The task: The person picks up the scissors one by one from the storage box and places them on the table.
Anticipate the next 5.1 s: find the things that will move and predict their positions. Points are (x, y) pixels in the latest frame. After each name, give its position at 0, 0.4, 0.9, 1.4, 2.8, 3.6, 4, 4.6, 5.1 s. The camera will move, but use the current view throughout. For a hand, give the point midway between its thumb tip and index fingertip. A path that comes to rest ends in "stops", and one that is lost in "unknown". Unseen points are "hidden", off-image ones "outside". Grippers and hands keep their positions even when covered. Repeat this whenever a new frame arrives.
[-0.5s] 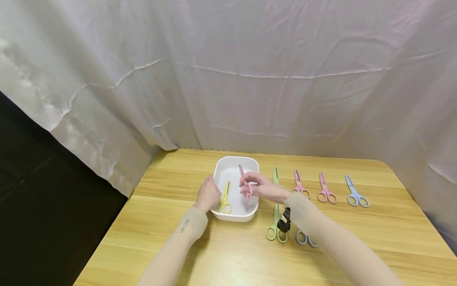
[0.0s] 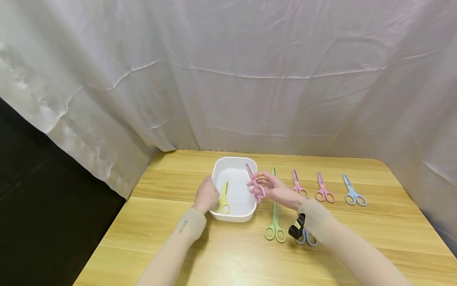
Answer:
pink scissors: (255, 183) (267, 183) (277, 185) (287, 190) (319, 203) (330, 220) (334, 227) (336, 230) (335, 231)
right hand: (255, 186) (265, 184) (276, 186) (284, 191) (316, 201) (328, 217) (330, 224) (333, 229) (335, 229)

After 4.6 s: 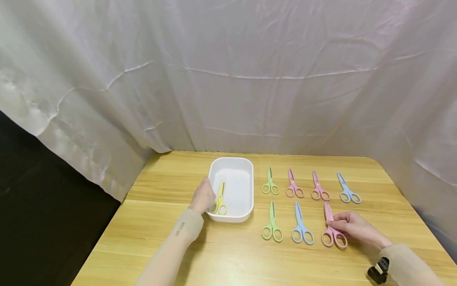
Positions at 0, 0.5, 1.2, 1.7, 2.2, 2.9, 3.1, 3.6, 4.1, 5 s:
right hand: (328, 227) (331, 227) (331, 227) (331, 229) (332, 225) (329, 223) (329, 224) (329, 224) (330, 223) (314, 206)

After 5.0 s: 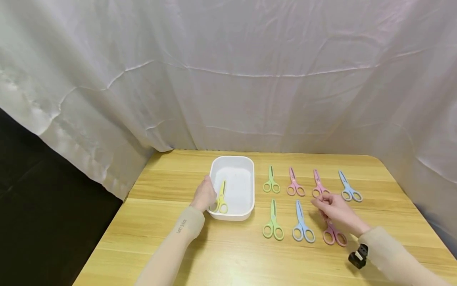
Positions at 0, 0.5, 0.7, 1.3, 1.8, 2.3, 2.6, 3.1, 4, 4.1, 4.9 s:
yellow scissors: (221, 199) (221, 199) (221, 199) (221, 199) (221, 199) (221, 199) (221, 199) (221, 199) (220, 200) (220, 200) (231, 193)
right hand: (315, 204) (295, 205) (286, 203) (265, 200) (250, 197) (235, 188) (229, 181) (224, 183) (222, 198) (222, 199) (228, 193)

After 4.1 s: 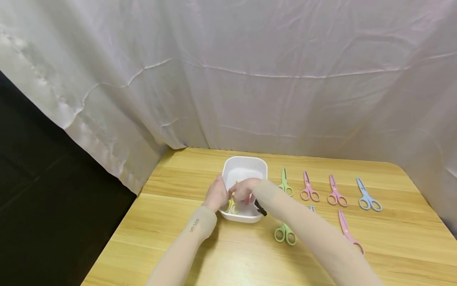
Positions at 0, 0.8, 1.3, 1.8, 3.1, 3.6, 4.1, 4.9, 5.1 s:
yellow scissors: (232, 201) (243, 194) (242, 188) (241, 190) (239, 188) (241, 181) (242, 179) (253, 181) (256, 183)
right hand: (234, 200) (240, 194) (242, 182) (241, 192) (240, 186) (244, 183) (242, 182) (252, 183) (254, 185)

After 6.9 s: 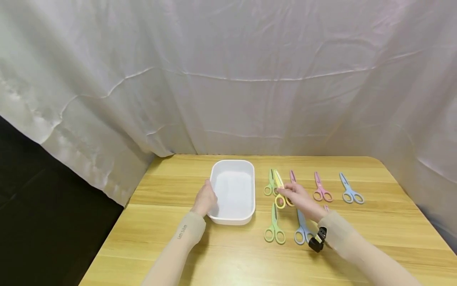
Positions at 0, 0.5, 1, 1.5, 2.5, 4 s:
yellow scissors: (281, 190) (290, 191) (303, 194) (321, 197) (352, 213) hidden
right hand: (279, 192) (288, 194) (299, 195) (316, 197) (350, 215) unknown

